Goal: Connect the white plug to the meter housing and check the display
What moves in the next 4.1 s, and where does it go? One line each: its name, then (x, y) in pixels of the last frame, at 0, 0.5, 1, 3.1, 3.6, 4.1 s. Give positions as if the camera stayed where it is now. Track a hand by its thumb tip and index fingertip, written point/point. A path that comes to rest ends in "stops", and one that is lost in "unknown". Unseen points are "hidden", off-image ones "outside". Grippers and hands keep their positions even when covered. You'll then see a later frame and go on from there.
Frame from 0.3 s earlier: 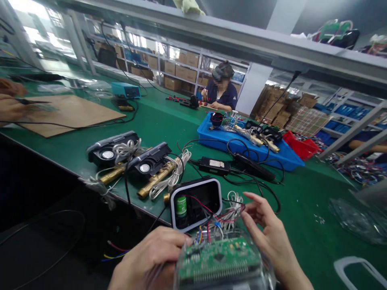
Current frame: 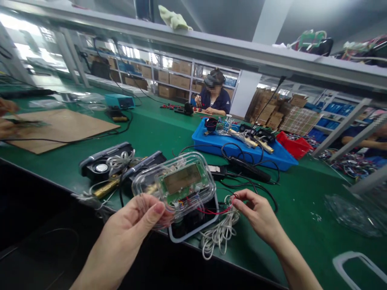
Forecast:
clear cover with display circuit board: (175, 185) (173, 181) (175, 182) hidden (265, 259) (261, 259)
left hand: (164, 204)/(161, 211) (166, 197)/(164, 203) (170, 199)/(166, 205) unknown
right hand: (232, 199)/(232, 202) (228, 200)/(225, 202) (243, 196)/(235, 181) (291, 240)/(276, 216) (281, 271)/(306, 270) (276, 252)/(288, 239)

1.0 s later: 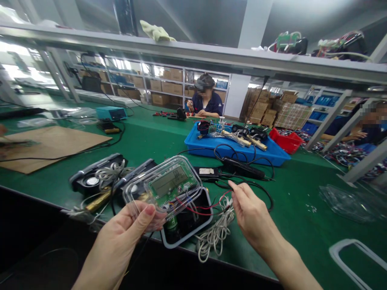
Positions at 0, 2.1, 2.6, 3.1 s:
clear cover with display circuit board: (164, 188) hidden (252, 254) (253, 255)
right hand: (234, 195)/(226, 181) (280, 233)/(265, 211) (269, 264)/(286, 259) (268, 246)/(276, 232)

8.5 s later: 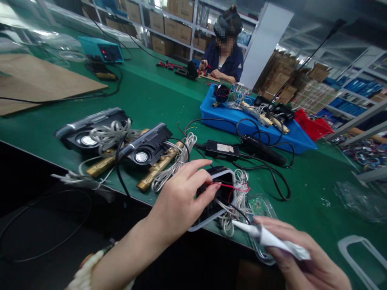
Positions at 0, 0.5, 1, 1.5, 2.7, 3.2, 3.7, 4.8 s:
black meter housing with grey rim: (212, 199) (209, 192) (206, 192) stops
white glue tube: (272, 240) (232, 208) (226, 204) (226, 199) (229, 202) (232, 201) (232, 201) (228, 200)
left hand: (214, 184)/(211, 189) (218, 164)/(212, 169) stops
right hand: (268, 243)/(265, 232) (240, 213)/(227, 203) (233, 214)/(218, 202) (224, 202)/(220, 192) (220, 203)/(230, 216) (224, 203)/(232, 214) (224, 203)/(232, 214) (220, 202)/(230, 218)

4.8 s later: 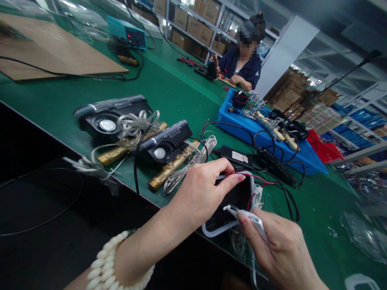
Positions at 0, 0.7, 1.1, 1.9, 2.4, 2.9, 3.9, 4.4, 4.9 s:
clear cover with display circuit board: (256, 267) (256, 267) (256, 267) (256, 267) (256, 267) (256, 267) (256, 267) (287, 262) (289, 148)
white glue tube: (250, 218) (252, 212) (251, 206) (257, 201) (259, 200) (258, 199) (303, 221) (377, 253) outside
left hand: (244, 176)/(237, 181) (244, 176)/(237, 181) (243, 176)/(237, 180) (243, 176)/(236, 177) (242, 177)/(236, 178) (242, 176)/(235, 178) (240, 192)/(242, 184) outside/(287, 289) (270, 153)/(256, 153)
right hand: (243, 220)/(251, 239) (242, 208)/(256, 232) (242, 201)/(261, 226) (249, 195)/(266, 220) (251, 193)/(269, 219) (250, 191)/(266, 216) (311, 207)/(310, 246) (381, 239)/(376, 278) outside

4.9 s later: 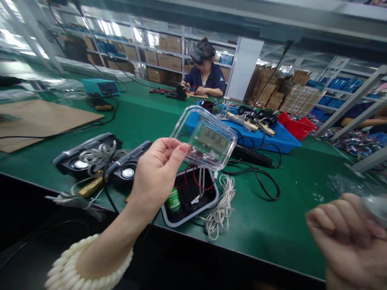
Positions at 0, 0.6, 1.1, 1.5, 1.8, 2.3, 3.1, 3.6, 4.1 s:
clear cover with display circuit board: (204, 138) (192, 136) stops
white glue tube: (376, 207) (222, 199) (216, 199) (216, 199) (217, 198) (220, 196) (219, 196) (221, 192) (221, 191)
left hand: (189, 146)/(186, 149) (179, 141)/(176, 145) (180, 143)/(176, 147) stops
right hand: (364, 198)/(363, 230) (216, 199)/(229, 217) (208, 198)/(223, 213) (209, 200)/(222, 213) (210, 198)/(224, 212) (213, 195)/(226, 209) (212, 196)/(225, 210) (213, 191)/(227, 206) (213, 191)/(227, 205)

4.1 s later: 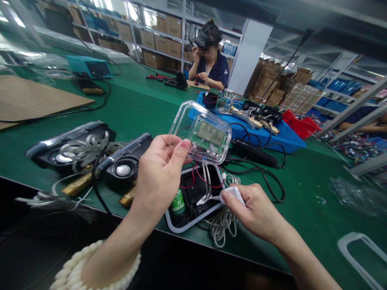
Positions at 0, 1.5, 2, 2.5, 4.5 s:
clear cover with display circuit board: (201, 133) hidden hidden (205, 138) (277, 253)
white glue tube: (231, 196) (305, 165) (293, 157) (298, 153) (329, 161)
right hand: (222, 195)/(237, 211) (306, 162)/(304, 167) (296, 154)/(296, 158) (299, 156)/(302, 158) (297, 255)/(293, 227)

